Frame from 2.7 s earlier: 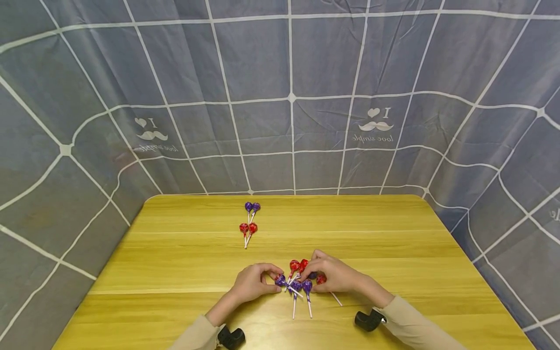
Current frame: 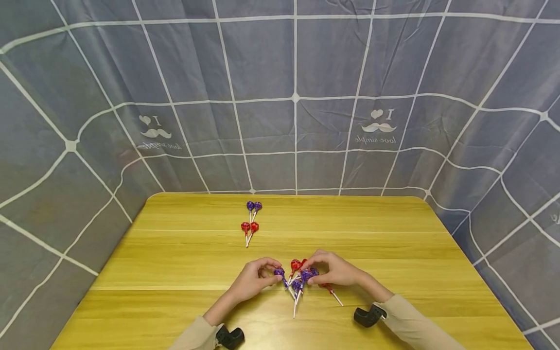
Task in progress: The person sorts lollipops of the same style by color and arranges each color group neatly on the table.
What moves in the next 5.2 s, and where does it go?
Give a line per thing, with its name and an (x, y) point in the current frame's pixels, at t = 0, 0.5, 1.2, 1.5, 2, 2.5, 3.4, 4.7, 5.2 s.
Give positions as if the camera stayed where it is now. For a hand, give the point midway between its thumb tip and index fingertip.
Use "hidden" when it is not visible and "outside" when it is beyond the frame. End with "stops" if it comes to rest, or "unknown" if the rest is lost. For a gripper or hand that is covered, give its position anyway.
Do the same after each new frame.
purple lollipop: (281, 275) (282, 273) (282, 260) (279, 252) (274, 238) (271, 226) (270, 206) (276, 208) (277, 209)
purple lollipop: (304, 279) (303, 274) (296, 261) (291, 252) (287, 238) (285, 226) (283, 207) stops
left hand: (278, 274) (280, 270) (280, 258) (277, 248) (272, 234) (269, 221) (268, 202) (274, 203) (275, 205)
right hand: (302, 277) (299, 270) (293, 255) (288, 248) (284, 233) (281, 221) (281, 204) stops

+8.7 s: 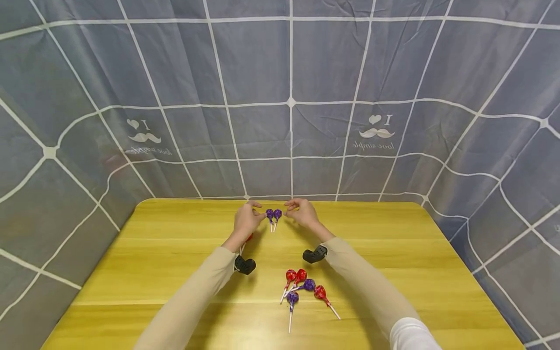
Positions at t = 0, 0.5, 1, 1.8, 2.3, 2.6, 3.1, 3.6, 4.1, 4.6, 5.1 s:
left hand: (261, 212) (259, 224) (265, 237) (276, 264) (282, 269) (287, 270) (290, 274) (289, 275) (286, 275) stops
right hand: (282, 210) (279, 218) (285, 228) (300, 252) (305, 266) (303, 269) (301, 272) (297, 273) stops

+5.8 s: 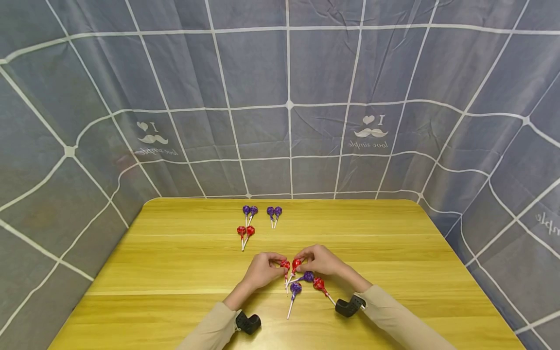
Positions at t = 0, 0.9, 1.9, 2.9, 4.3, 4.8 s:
red lollipop: (285, 267) (279, 262) (271, 238) stops
red lollipop: (296, 265) (291, 261) (285, 238) (280, 236) stops
left hand: (284, 266) (276, 261) (269, 235) stops
right hand: (292, 266) (289, 261) (282, 237) (278, 234) stops

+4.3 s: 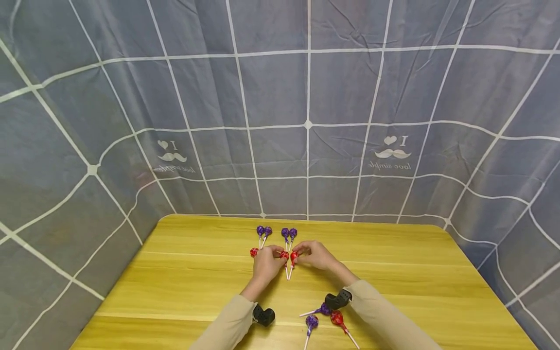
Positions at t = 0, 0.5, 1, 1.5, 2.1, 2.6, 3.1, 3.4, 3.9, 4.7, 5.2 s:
left hand: (282, 256) (282, 257) (282, 257) (282, 256) (282, 256) (281, 255) (282, 261) (283, 270) (290, 285) (307, 310) (313, 317)
right hand: (291, 257) (291, 258) (291, 258) (291, 258) (292, 258) (296, 255) (306, 256) (311, 262) (318, 277) (323, 297) (322, 303)

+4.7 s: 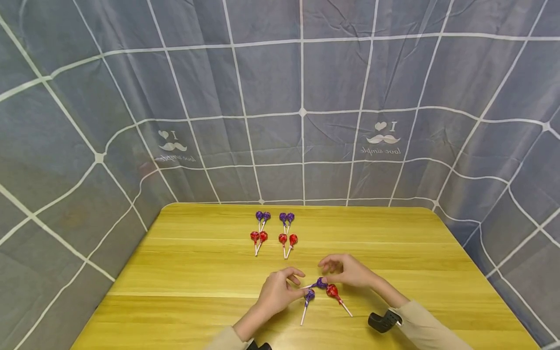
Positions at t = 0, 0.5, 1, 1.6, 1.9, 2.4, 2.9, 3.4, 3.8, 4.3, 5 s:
purple lollipop: (309, 297) (309, 297) (308, 296) (303, 293) (301, 292) (293, 288) (291, 287) (291, 283) (293, 282) (293, 276) (302, 258)
purple lollipop: (320, 284) (320, 283) (319, 279) (319, 274) (320, 268) (320, 268) (320, 270) (319, 270) (320, 271) (321, 269) (321, 257)
left hand: (304, 285) (309, 292) (310, 295) (304, 292) (301, 291) (294, 287) (291, 286) (291, 282) (292, 281) (292, 273) (300, 254)
right hand: (318, 274) (318, 279) (316, 278) (318, 275) (318, 269) (316, 269) (317, 271) (316, 271) (316, 272) (317, 270) (319, 255)

